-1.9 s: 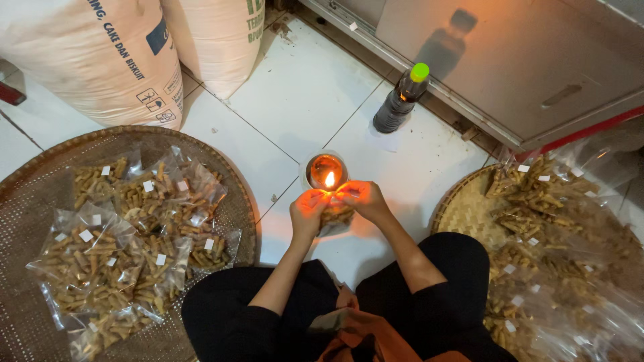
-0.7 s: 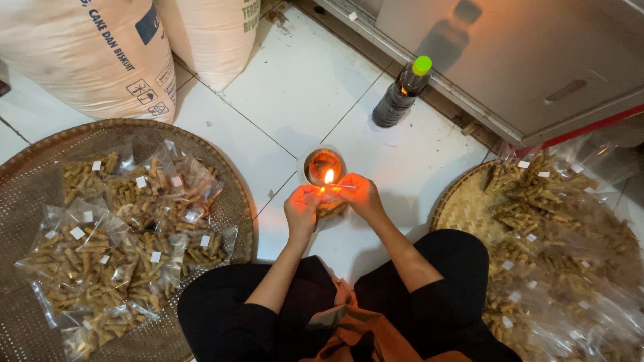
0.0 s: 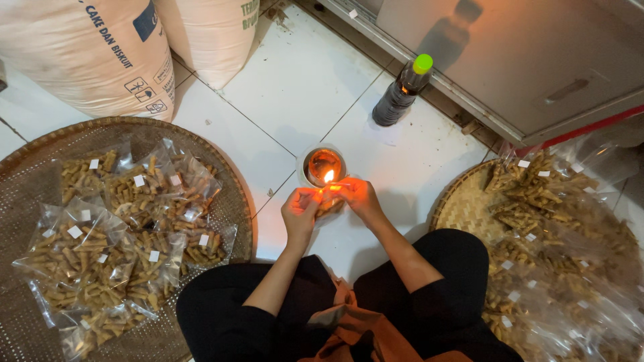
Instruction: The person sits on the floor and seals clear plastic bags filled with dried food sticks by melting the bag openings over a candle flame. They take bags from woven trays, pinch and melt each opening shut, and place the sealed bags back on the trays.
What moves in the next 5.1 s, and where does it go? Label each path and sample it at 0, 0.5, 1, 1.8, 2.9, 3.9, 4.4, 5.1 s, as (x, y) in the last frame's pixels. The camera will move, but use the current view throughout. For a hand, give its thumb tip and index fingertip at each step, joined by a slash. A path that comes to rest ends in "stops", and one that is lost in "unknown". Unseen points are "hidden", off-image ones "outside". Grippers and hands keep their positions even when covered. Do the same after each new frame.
clear plastic bag of food sticks: (328, 204) (326, 205) (324, 206) (322, 209) (327, 207) (342, 217) (348, 203) (345, 196)
left hand: (317, 196)/(317, 197) (316, 199)/(315, 200) (313, 201)/(312, 201) (307, 204)/(307, 204) (315, 208)/(313, 208) (324, 203)/(324, 204) (329, 192)/(329, 193) (331, 191)/(331, 192)
right hand: (336, 189)/(331, 188) (335, 188)/(328, 188) (335, 189)/(328, 190) (335, 191)/(326, 197) (363, 200)/(359, 186) (360, 195)/(362, 192) (353, 185)/(353, 187) (357, 177)/(353, 180)

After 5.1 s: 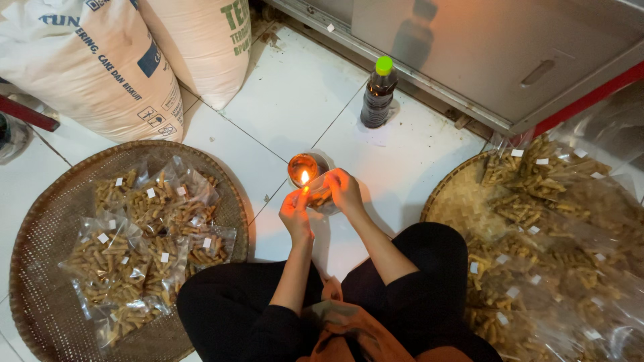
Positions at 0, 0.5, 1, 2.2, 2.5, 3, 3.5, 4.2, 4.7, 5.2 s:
clear plastic bag of food sticks: (319, 195) (320, 194) (322, 192) (326, 192) (327, 193) (328, 192) (331, 201) (291, 219) (142, 213) (135, 214)
left hand: (304, 191)/(306, 192) (305, 189)/(307, 188) (307, 189)/(308, 189) (305, 189)/(307, 189) (305, 189)/(307, 188) (306, 190)/(309, 190) (317, 204)/(316, 202) (266, 214)/(264, 212) (112, 214)/(112, 218) (184, 204)/(175, 202)
right hand: (330, 176)/(326, 180) (334, 174)/(330, 181) (339, 172)/(334, 180) (347, 171)/(342, 180) (349, 171)/(343, 178) (352, 171)/(345, 178) (352, 181)/(357, 168) (334, 212)/(342, 204) (501, 252)/(520, 246) (521, 247)/(535, 251)

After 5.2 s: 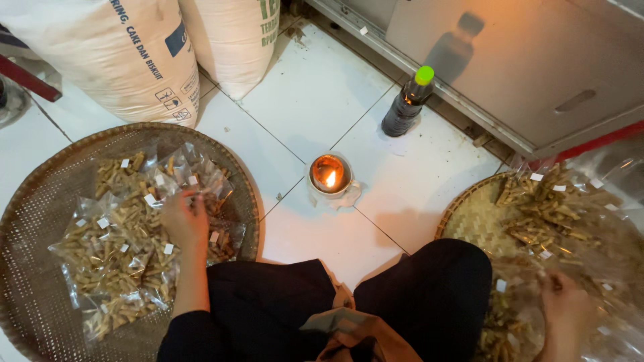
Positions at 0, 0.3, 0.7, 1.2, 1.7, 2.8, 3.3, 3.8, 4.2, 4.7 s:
clear plastic bag of food sticks: (528, 292) (540, 253) (374, 260) (366, 246) (378, 275) (365, 216) (354, 216) (344, 217) (342, 224) (344, 241)
left hand: (202, 195)/(194, 192) (323, 231)/(321, 220) (362, 272)/(365, 240) (353, 270)/(359, 241) (344, 276)/(354, 247) (356, 246)/(357, 210) (350, 238)/(341, 206) (345, 232)/(342, 210) (345, 230)/(343, 214) (338, 221)/(338, 219)
right hand: (541, 272)/(554, 277) (572, 258)/(575, 258) (399, 227)/(398, 222) (415, 192)/(393, 177) (382, 254)/(363, 240) (371, 238)/(367, 219) (358, 228)/(358, 204) (358, 227)/(357, 213) (355, 227)/(354, 212) (355, 216)/(353, 217)

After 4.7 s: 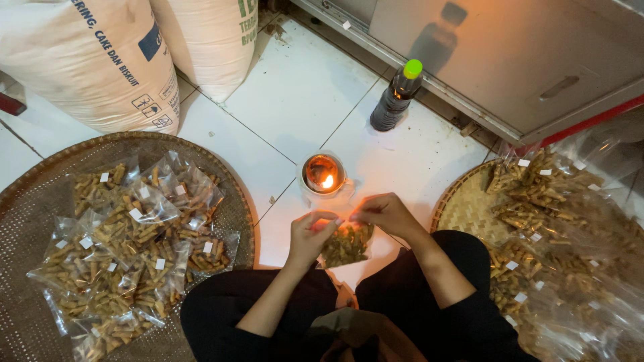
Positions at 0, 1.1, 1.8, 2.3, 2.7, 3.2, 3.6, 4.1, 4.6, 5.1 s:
clear plastic bag of food sticks: (345, 242) (347, 243) (333, 234) (333, 229) (329, 220) (328, 213) stops
left hand: (338, 223)/(337, 221) (310, 220)/(323, 221) (324, 213)/(316, 218) (325, 208)/(319, 197) (322, 201)/(321, 199) (319, 195)/(319, 194) (318, 195)/(317, 192) (317, 197)/(317, 195) (316, 199)/(316, 196) (316, 202)/(315, 200)
right hand: (355, 216)/(353, 217) (368, 207)/(359, 209) (344, 206)/(347, 199) (338, 202)/(339, 200) (335, 198)/(334, 194) (337, 192)/(338, 189) (333, 190)/(337, 190) (334, 190)/(335, 190) (333, 191)/(328, 190) (332, 190)/(326, 193)

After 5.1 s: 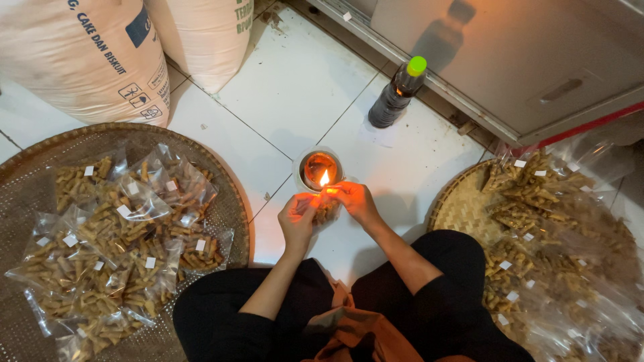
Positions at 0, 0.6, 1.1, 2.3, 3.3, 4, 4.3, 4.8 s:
clear plastic bag of food sticks: (325, 209) (324, 210) (322, 210) (327, 214) (331, 216) (334, 198) stops
right hand: (331, 190)/(326, 192) (332, 190)/(324, 191) (331, 191)/(327, 204) (343, 201)/(339, 201) (347, 194)/(345, 198) (348, 187)/(344, 193) (350, 186)/(345, 191) (353, 184)/(347, 191)

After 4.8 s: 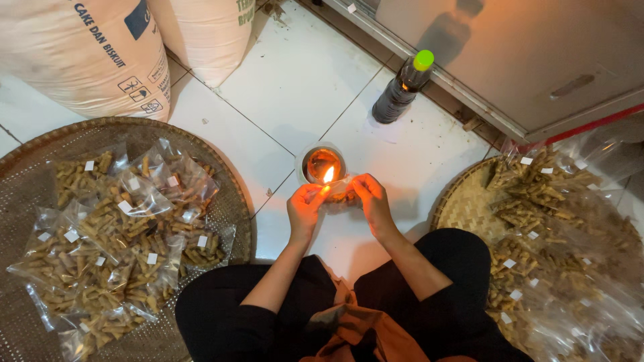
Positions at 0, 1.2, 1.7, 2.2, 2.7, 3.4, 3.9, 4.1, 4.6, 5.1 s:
clear plastic bag of food sticks: (340, 193) (342, 196) (343, 198) (345, 199) (344, 201) (345, 203) (339, 227) (268, 233) (62, 256) (62, 256)
left hand: (324, 190)/(324, 190) (324, 191)/(326, 190) (325, 191)/(324, 190) (325, 192)/(325, 190) (325, 192)/(326, 190) (333, 211)/(331, 206) (322, 227)/(319, 224) (228, 230)/(225, 228) outside outside
right hand: (357, 181)/(351, 188) (365, 184)/(360, 189) (368, 183)/(364, 190) (372, 186)/(367, 189) (375, 189)/(370, 190) (363, 202)/(367, 190) (368, 222)/(371, 219) (396, 222)/(401, 218) (424, 204)/(425, 202) (585, 238)/(584, 242)

